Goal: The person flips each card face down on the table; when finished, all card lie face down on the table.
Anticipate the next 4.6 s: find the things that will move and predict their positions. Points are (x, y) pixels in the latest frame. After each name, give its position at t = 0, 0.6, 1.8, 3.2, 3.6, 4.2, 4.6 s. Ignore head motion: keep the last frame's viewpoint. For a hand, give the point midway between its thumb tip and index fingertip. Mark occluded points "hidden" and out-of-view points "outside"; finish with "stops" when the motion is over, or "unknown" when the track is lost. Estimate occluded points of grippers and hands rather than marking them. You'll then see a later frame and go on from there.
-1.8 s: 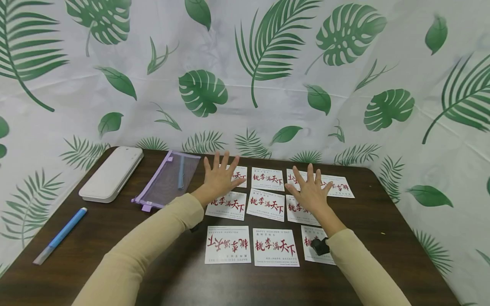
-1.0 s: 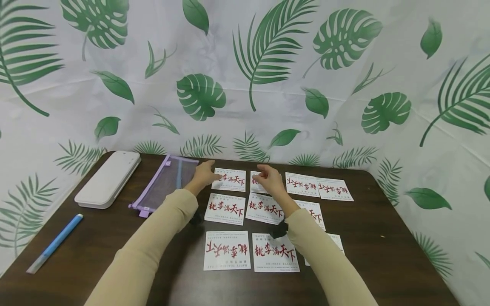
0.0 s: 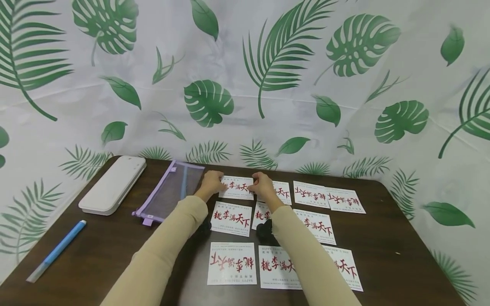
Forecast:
white card with red calligraphy: (237, 188) (236, 188) (242, 170) (235, 179) (232, 184) stops
left hand: (227, 181) (227, 186) (231, 166) (223, 181) (221, 185) (220, 187) (222, 183)
right hand: (253, 181) (254, 182) (243, 179) (252, 182) (249, 187) (248, 188) (253, 183)

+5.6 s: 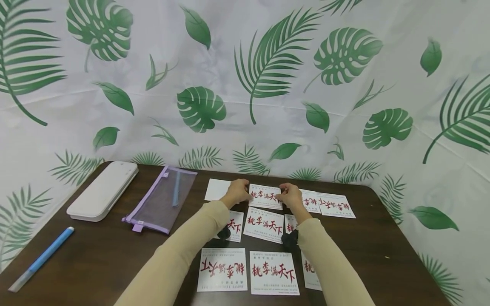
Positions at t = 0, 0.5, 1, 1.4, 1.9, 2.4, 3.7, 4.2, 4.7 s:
white card with red calligraphy: (265, 196) (265, 197) (266, 196) (267, 194) (259, 186) (257, 181) (261, 193) stops
left hand: (252, 190) (254, 194) (253, 194) (256, 183) (250, 177) (257, 167) (248, 198) (248, 197) (257, 188)
right hand: (280, 191) (281, 191) (284, 187) (284, 186) (266, 186) (266, 180) (278, 195) (278, 196) (297, 186)

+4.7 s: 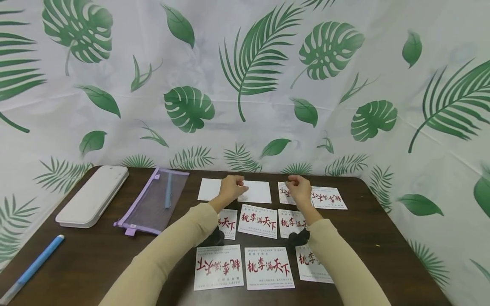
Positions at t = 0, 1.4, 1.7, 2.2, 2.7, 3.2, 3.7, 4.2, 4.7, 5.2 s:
white card with red calligraphy: (294, 194) (295, 194) (295, 194) (295, 193) (296, 194) (296, 190) (291, 191) (280, 174) (284, 171) (291, 185)
left hand: (249, 185) (283, 193) (282, 196) (283, 195) (283, 192) (283, 185) (276, 180) (274, 169) (270, 175) (277, 188)
right hand: (289, 181) (309, 190) (309, 190) (310, 189) (312, 187) (313, 184) (307, 183) (281, 183) (301, 173) (308, 187)

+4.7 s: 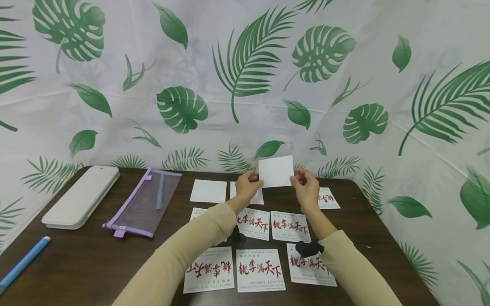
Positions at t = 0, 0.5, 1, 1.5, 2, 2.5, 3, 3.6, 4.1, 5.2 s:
white card with red calligraphy: (276, 172) (283, 187) (285, 194) stops
left hand: (263, 176) (270, 190) (271, 201) (272, 202) (289, 191) (302, 196) (308, 199) (311, 202) (310, 206) (310, 196)
right hand: (294, 174) (301, 189) (301, 196) (302, 197) (331, 189) (334, 192) (333, 193) (332, 194) (332, 195) (337, 189)

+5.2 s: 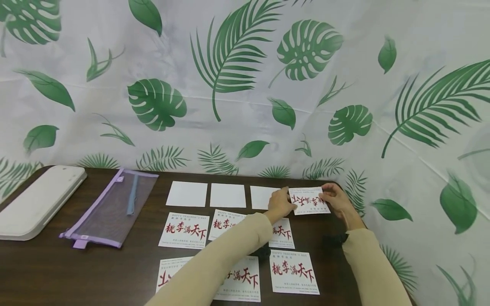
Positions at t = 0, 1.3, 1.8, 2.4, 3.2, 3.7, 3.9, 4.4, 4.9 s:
white card with red calligraphy: (309, 201) (293, 181) (294, 182) (300, 194) (304, 200) stops
left hand: (295, 199) (291, 178) (280, 183) (288, 197) (293, 208) (293, 207) (292, 208) (292, 195) (223, 198)
right hand: (322, 191) (296, 191) (314, 184) (317, 194) (320, 201) (320, 202) (320, 202) (315, 187) (249, 192)

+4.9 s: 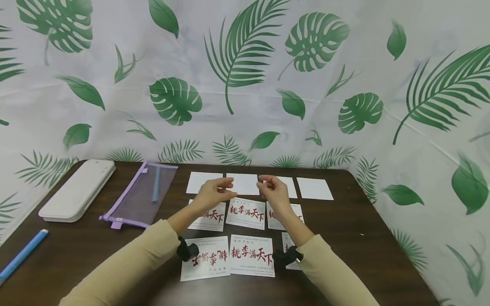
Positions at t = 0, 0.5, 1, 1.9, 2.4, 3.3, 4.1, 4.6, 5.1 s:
white card with red calligraphy: (207, 216) (207, 216) (203, 215) (207, 220) (211, 205) (205, 185) (202, 205) (199, 212) (199, 213)
left hand: (238, 186) (199, 198) (194, 207) (196, 211) (197, 193) (195, 183) (187, 206) (186, 217) (180, 220)
right hand: (262, 180) (230, 197) (224, 208) (228, 208) (229, 194) (222, 185) (222, 206) (220, 213) (219, 214)

